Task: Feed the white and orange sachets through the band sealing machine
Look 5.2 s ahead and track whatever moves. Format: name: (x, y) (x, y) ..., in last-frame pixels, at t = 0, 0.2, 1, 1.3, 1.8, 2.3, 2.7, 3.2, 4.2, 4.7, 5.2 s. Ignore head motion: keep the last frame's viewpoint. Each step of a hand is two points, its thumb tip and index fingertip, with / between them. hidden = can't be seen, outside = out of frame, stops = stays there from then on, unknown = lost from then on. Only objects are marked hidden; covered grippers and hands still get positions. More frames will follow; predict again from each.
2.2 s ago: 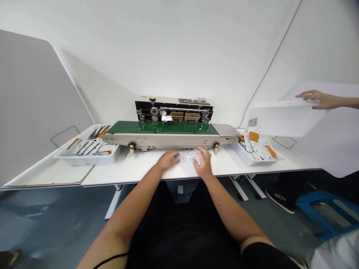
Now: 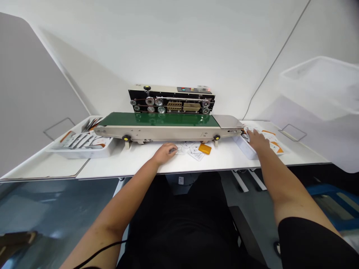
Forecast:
bunch of white and orange sachets: hidden hidden hidden hidden hidden hidden hidden hidden (246, 122) (238, 127) (227, 135)
right hand: (243, 140)/(247, 130) (244, 138)/(247, 128) (244, 138)/(247, 128) (244, 134)/(247, 127) (245, 134)/(247, 127) (245, 131)/(245, 127) (245, 130)/(244, 124) (240, 131)/(239, 126) (247, 123)/(248, 122) unknown

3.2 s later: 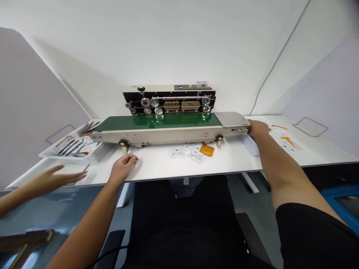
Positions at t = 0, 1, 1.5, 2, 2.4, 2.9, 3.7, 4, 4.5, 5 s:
bunch of white and orange sachets: hidden (253, 119) (243, 126) (227, 138) (167, 160) (166, 164) (168, 161) (170, 159) (162, 159) (162, 159)
white sachet: hidden hidden hidden hidden hidden hidden hidden hidden (156, 147) (194, 113)
left hand: (136, 158)/(136, 160) (136, 158)/(137, 160) (136, 158)/(137, 159) (148, 159)/(148, 158) (168, 164)/(172, 150) (169, 165)/(172, 154) (169, 163)/(171, 151) (171, 167)/(174, 154) (169, 163)/(172, 153) (167, 162)/(171, 152)
right hand: (247, 130)/(246, 124) (255, 121)/(256, 119) unknown

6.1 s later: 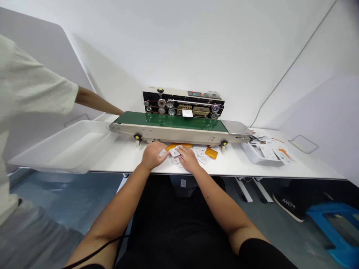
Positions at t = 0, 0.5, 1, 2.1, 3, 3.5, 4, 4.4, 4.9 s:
empty white plastic tray: (72, 145) (78, 145) (87, 143) (89, 139) (93, 136) stops
white sachet: hidden hidden hidden hidden (189, 139) (216, 115) (194, 113) stops
left hand: (167, 153)/(167, 148) (99, 155)/(98, 149) (116, 148)/(115, 140) (113, 150)/(110, 147) (172, 156)/(173, 148) (174, 155)/(173, 145) (172, 155)/(174, 148) (172, 155)/(175, 149) (171, 152)/(172, 141)
right hand: (179, 156)/(176, 149) (179, 157)/(176, 150) (180, 157)/(176, 150) (180, 157)/(176, 151) (191, 145)/(190, 143) (221, 117)/(223, 115) (176, 156)/(175, 145) (181, 152)/(175, 149) (183, 150)/(181, 146)

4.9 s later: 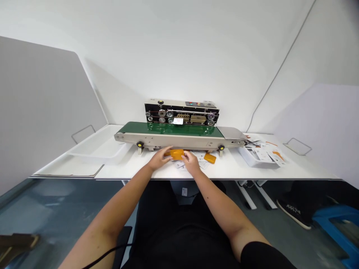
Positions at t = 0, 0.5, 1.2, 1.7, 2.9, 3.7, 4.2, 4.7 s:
orange sachet: (177, 154) (175, 157) (194, 141) hidden (183, 121) stops
orange sachet: hidden hidden (170, 152) (169, 153) (171, 152) (173, 156) (195, 133) (193, 129)
left hand: (172, 158)/(173, 147) (171, 158)/(171, 152) (169, 157)/(170, 149) (168, 156)/(170, 150) (168, 154)/(171, 152) (169, 157)/(166, 154) (169, 160)/(169, 157) (169, 158)/(169, 158)
right hand: (183, 156)/(181, 151) (180, 159)/(178, 151) (199, 138)/(198, 136) unknown

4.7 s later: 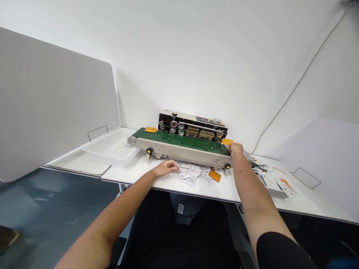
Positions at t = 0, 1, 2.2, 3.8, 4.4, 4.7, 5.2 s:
orange sachet: (203, 143) (199, 135) (199, 135) hidden hidden hidden hidden
white sachet: hidden (183, 170) (189, 166) (224, 141) (209, 135) stops
left hand: (177, 168)/(177, 168) (179, 173)/(182, 166) (181, 168)/(180, 166) (178, 166)/(179, 161) (181, 177)/(184, 166) (181, 176)/(184, 167) (179, 171)/(180, 170)

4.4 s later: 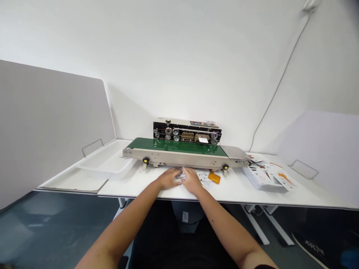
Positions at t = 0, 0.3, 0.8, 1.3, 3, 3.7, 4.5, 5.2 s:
white sachet: (181, 176) (182, 176) (182, 176) (186, 171) (147, 137) stops
white sachet: hidden hidden hidden hidden hidden (183, 176) (182, 178) (202, 152)
left hand: (180, 184)/(182, 172) (180, 184)/(183, 174) (178, 179)/(179, 177) (178, 174)/(179, 168) (176, 177)/(179, 169) (182, 182)/(184, 181) (177, 174)/(177, 171) (174, 176)/(177, 170)
right hand: (183, 177)/(182, 169) (185, 179)/(180, 174) (186, 178)/(179, 174) (187, 173)/(182, 171) (218, 141)/(218, 141) (185, 175)/(181, 172) (188, 175)/(185, 172) unknown

